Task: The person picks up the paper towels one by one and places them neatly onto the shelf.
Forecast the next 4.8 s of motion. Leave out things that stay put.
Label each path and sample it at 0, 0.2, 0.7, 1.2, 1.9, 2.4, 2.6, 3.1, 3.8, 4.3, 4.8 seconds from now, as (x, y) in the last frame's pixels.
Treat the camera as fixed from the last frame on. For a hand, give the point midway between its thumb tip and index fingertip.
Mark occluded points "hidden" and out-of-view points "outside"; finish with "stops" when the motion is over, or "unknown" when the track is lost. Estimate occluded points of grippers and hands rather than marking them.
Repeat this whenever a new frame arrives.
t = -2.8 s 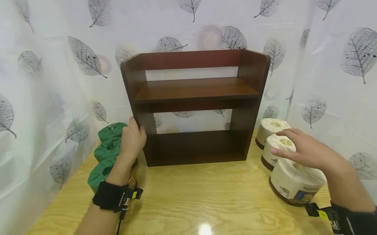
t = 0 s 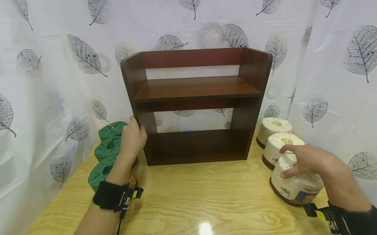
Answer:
white wrapped paper roll: (296, 181) (296, 181) (295, 181) (295, 181) (294, 181) (293, 180) (292, 179) (287, 178) (278, 176) (268, 176) (258, 171)
right hand: (281, 166) (281, 167) (281, 168) (282, 168) (281, 168) (280, 168) (279, 167) (274, 168) (265, 168) (255, 171) (249, 169)

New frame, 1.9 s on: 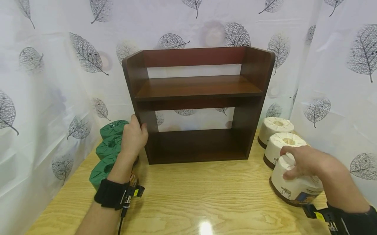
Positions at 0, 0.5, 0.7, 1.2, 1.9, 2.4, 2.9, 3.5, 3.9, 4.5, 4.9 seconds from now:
white wrapped paper roll: (296, 181) (294, 180) (293, 180) (289, 178) (279, 176) (270, 176) (259, 171) (246, 165) (236, 159) (230, 149) (230, 143)
right hand: (283, 168) (282, 168) (281, 167) (276, 168) (267, 168) (257, 171) (250, 169) (239, 165) (230, 158) (224, 148) (224, 141)

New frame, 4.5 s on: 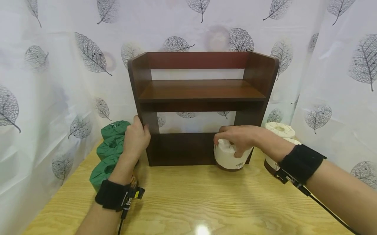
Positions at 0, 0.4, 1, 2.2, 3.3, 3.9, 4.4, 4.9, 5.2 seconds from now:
white wrapped paper roll: (232, 153) (232, 147) (230, 142) stops
right hand: (227, 151) (226, 145) (224, 138) (222, 136) (228, 126) (230, 132) (230, 136) (229, 136) (227, 136)

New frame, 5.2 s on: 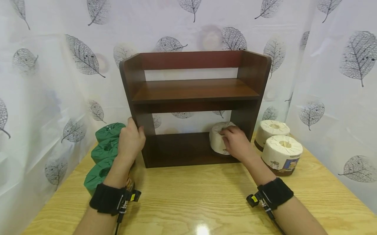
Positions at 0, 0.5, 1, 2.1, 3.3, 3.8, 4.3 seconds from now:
right hand: (222, 135) (228, 134) stops

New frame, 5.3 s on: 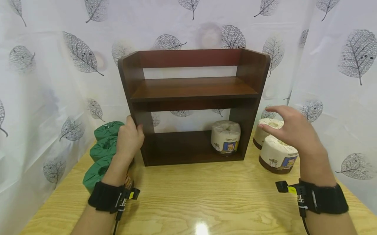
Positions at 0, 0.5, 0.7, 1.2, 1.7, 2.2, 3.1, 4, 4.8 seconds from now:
white wrapped paper roll: (279, 155) (279, 155) (279, 155) (279, 155) (278, 154) (278, 155) (273, 154) (268, 156) (247, 161)
right hand: (263, 119) (269, 124) (269, 127) (267, 138) (267, 143) (268, 146) (263, 145) (257, 148) (239, 156)

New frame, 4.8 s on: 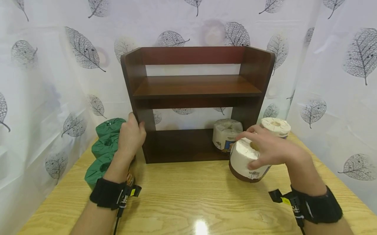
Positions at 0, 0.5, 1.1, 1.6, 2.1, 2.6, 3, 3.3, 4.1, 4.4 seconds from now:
white wrapped paper roll: (251, 160) (232, 171) (233, 174) (230, 174) (225, 171) (214, 156) (207, 150) (203, 147) (201, 141) (199, 140)
right hand: (242, 155) (226, 168) (221, 162) (217, 164) (213, 161) (202, 149) (197, 143) (194, 140) (191, 134) (191, 133)

